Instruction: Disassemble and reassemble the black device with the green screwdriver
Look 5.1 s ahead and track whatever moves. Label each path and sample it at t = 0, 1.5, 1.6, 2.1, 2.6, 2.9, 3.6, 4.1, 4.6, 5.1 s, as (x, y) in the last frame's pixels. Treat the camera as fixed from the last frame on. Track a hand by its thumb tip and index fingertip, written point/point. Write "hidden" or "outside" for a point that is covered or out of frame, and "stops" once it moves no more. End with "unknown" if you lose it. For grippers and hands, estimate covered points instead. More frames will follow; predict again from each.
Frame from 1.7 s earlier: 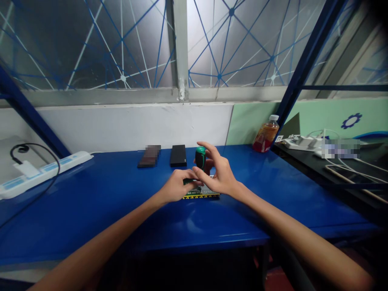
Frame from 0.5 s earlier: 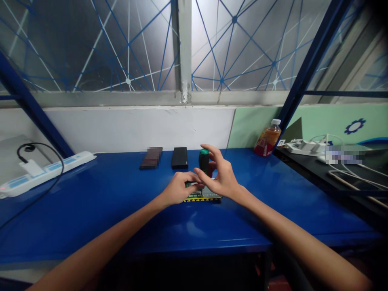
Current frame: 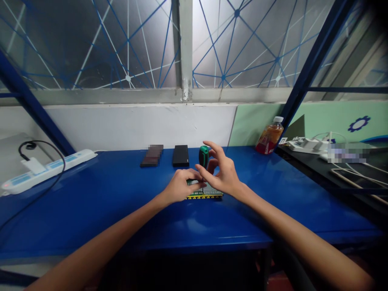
green and black screwdriver: (204, 160) (203, 160) (202, 160) (201, 162) (206, 162) (205, 162) (206, 156) (205, 157) (208, 154) (209, 152)
left hand: (207, 185)/(207, 184) (206, 186)/(209, 182) (206, 185)/(208, 182) (205, 185)/(207, 183) (206, 184)/(208, 186) (207, 184)/(209, 186) (186, 171)/(190, 170) (186, 173)/(193, 173) (188, 174)/(192, 169) (188, 172)/(190, 170)
right hand: (200, 168)/(204, 143) (200, 166)/(203, 144) (200, 167)/(203, 144) (199, 169)/(200, 147) (203, 167)/(206, 149) (203, 169)/(201, 149) (204, 157)/(210, 148) (201, 161)/(207, 151) (205, 155)/(212, 146) (206, 153)/(214, 144)

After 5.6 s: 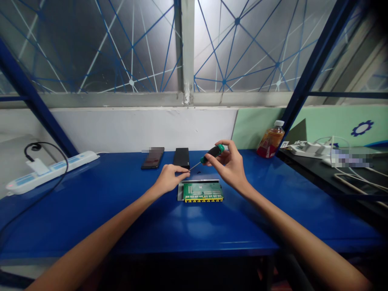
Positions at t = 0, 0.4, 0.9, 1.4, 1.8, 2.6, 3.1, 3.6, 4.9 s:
green and black screwdriver: (210, 154) (212, 154) (213, 152) (213, 152) (214, 153) (219, 156) stops
left hand: (189, 174)/(191, 173) (189, 173)/(191, 174) (191, 171)/(192, 174) (191, 172)/(193, 174) (192, 175)/(193, 173) (192, 177)/(196, 177) (192, 178)/(197, 179) (193, 176)/(197, 177) (194, 173)/(197, 174)
right hand: (207, 157)/(216, 147) (209, 155)/(217, 146) (211, 153)/(220, 144) (211, 153)/(220, 144) (212, 152)/(220, 143) (215, 156)/(216, 142) (216, 155)/(215, 143) (214, 153)/(214, 142) (212, 155)/(213, 141)

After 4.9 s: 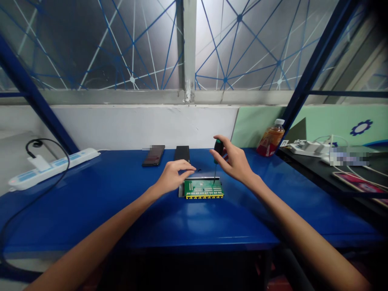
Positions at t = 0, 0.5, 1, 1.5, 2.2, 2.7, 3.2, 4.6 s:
left hand: (194, 170)/(197, 171) (194, 172)/(195, 172) (196, 177)/(198, 178) stops

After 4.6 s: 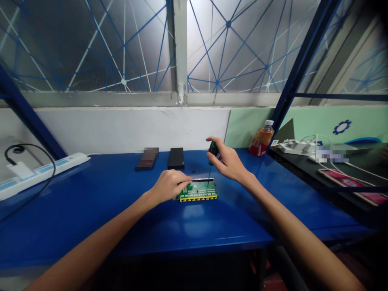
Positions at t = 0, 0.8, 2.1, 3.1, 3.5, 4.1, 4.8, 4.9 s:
green and black screwdriver: (212, 154) (212, 154) (213, 153) (214, 156) (213, 154) (219, 148) (211, 151) (211, 151)
right hand: (208, 154)/(206, 142) (206, 156)/(206, 142) (209, 153)/(208, 140) (209, 154)/(208, 142) (208, 158)/(207, 144) (215, 147)/(219, 134) (206, 154)/(212, 140) (206, 154)/(212, 140)

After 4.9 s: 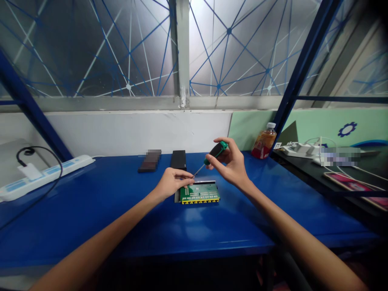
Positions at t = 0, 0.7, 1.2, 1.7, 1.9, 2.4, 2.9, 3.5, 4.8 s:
green and black screwdriver: (213, 154) (217, 151) (212, 155) (212, 156) (212, 157) (206, 156) (186, 154) (186, 159) (186, 158)
left hand: (195, 181)/(194, 179) (195, 181)/(195, 179) (195, 182)/(194, 181) (195, 182)/(192, 181) (195, 182)/(192, 182) (193, 176)/(195, 178) (187, 180)/(190, 180) (188, 183)/(190, 183) (189, 179)/(189, 178)
right hand: (208, 157)/(214, 143) (211, 155)/(218, 140) (207, 159)/(213, 144) (207, 161)/(213, 144) (205, 162)/(211, 145) (199, 163)/(203, 145) (182, 159)/(184, 140) (181, 164)/(182, 145) (181, 166)/(182, 151)

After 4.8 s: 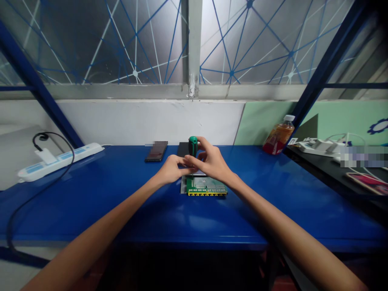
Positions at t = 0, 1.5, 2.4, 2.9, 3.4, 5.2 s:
green and black screwdriver: (193, 150) (195, 152) (190, 150) (196, 152) (194, 150) (216, 172)
black device with green circuit board and yellow ports: (206, 186) (206, 186) (206, 186) (206, 186) (206, 186) (215, 143)
left hand: (196, 171)/(195, 170) (196, 175)/(196, 174) (194, 172)/(195, 173) (195, 172)/(195, 172) (194, 170)/(194, 172) (208, 131)/(206, 150)
right hand: (188, 157)/(189, 142) (189, 160)/(188, 144) (188, 160)/(188, 145) (188, 160)/(188, 148) (189, 160)/(191, 151) unknown

